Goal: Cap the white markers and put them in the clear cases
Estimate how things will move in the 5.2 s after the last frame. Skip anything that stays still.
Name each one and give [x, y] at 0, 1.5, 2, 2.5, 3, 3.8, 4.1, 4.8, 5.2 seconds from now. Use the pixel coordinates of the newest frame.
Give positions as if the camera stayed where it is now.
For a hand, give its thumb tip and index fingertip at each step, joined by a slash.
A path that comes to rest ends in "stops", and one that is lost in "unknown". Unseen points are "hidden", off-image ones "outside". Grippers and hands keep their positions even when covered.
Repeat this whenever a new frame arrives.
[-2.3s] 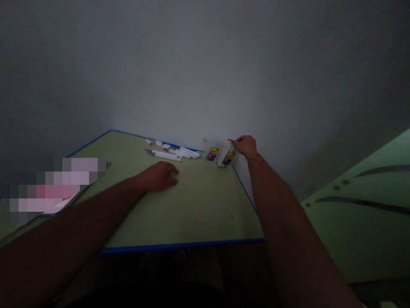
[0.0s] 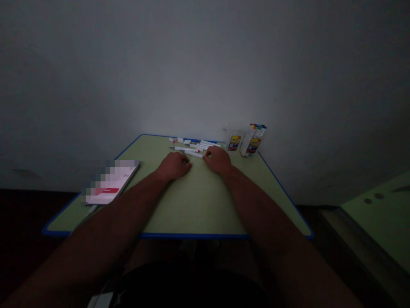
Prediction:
white marker with yellow end: [193, 155] [214, 147] [219, 151] [222, 148] [223, 147] [222, 150] [215, 153] [212, 157] [212, 157]
white marker cap with yellow tip: hidden hidden hidden hidden hidden [197, 169] [194, 160] stops
left hand: [191, 164]/[188, 163] [190, 164]/[188, 163] [194, 160]/[193, 154] [200, 154]/[203, 150] [206, 157]/[210, 151] [195, 172]/[198, 170] [193, 164]/[194, 162] stops
right hand: [204, 156]/[205, 156] [217, 155]/[214, 152] [220, 158]/[218, 154] [221, 156]/[220, 152] [222, 154]/[221, 151] [219, 155]/[220, 152] [211, 156]/[212, 152] stops

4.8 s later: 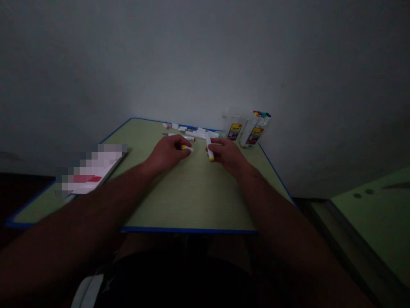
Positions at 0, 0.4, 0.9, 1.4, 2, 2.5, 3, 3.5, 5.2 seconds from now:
white marker with yellow end: [209, 146] [209, 146] [210, 146] [210, 147] [210, 147] [210, 146] [206, 153] [203, 159] [203, 152]
white marker cap with yellow tip: [187, 148] [188, 149] [187, 148] [188, 149] [187, 148] [184, 147] [181, 142] [178, 142] [185, 144]
left hand: [189, 151]/[190, 148] [190, 151]/[190, 148] [190, 152]/[190, 149] [190, 152]/[189, 149] [189, 151]/[189, 147] [187, 151]/[188, 147] [181, 144]/[182, 139] [178, 143]/[179, 138] [194, 152]/[191, 143]
right hand: [206, 146]/[209, 142] [207, 146]/[209, 142] [207, 148]/[208, 142] [208, 148]/[208, 142] [209, 148]/[209, 142] [208, 149]/[208, 142] [206, 156]/[202, 149] [205, 161]/[199, 157] [206, 155]/[203, 153]

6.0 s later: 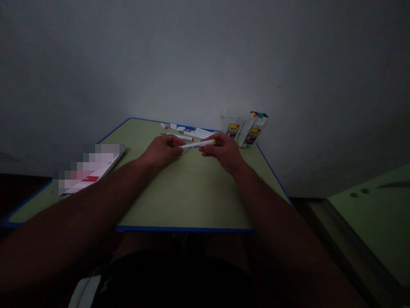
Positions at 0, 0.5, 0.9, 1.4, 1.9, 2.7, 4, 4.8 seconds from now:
white marker cap with yellow tip: [179, 148] [179, 147] [179, 145] [179, 145] [182, 142] [176, 141] stops
right hand: [202, 147]/[208, 141] [205, 144]/[210, 139] [209, 139]/[212, 139] [211, 140]/[211, 139] [205, 151]/[207, 148] [210, 144]/[211, 139] [207, 151]/[206, 146] [208, 148]/[209, 143]

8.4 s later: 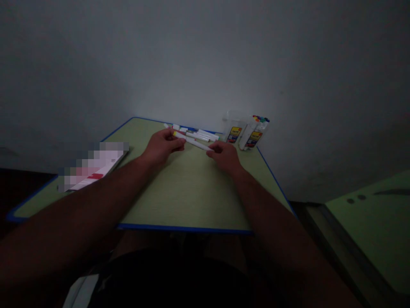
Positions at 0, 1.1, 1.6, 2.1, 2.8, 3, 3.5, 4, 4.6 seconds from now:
white marker with yellow end: [199, 145] [188, 137] [198, 150] [199, 149] [202, 143] [203, 142] [204, 141] stops
white marker cap with yellow tip: [179, 135] hidden hidden hidden [184, 146] [185, 145] [186, 144] stops
left hand: [187, 141]/[183, 136] [192, 140]/[191, 141] [194, 156]/[195, 151] [193, 154]/[194, 151] [188, 149]/[189, 144] [187, 149]/[189, 144] stops
right hand: [207, 152]/[208, 150] [207, 146]/[207, 147] [205, 146]/[205, 142] [207, 146]/[208, 146] [220, 140]/[221, 140] [221, 137]/[222, 142] [222, 136]/[224, 141] [223, 137]/[225, 137] [225, 134]/[228, 137]

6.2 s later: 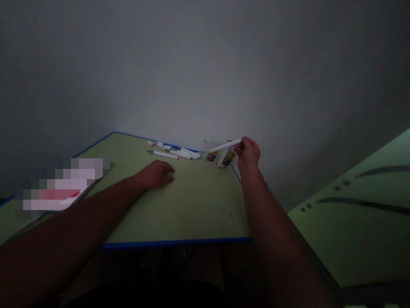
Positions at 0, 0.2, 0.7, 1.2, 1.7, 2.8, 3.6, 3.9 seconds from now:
white marker with yellow end: [226, 145] [245, 138] [248, 137] [240, 143] [232, 154] hidden hidden hidden
white marker cap with yellow tip: [213, 150] [232, 142] [238, 144] hidden hidden hidden hidden hidden
right hand: [242, 135]/[245, 139] [261, 129]/[263, 130] [263, 127]/[266, 127] [247, 132]/[248, 131] [239, 143]/[240, 142] unknown

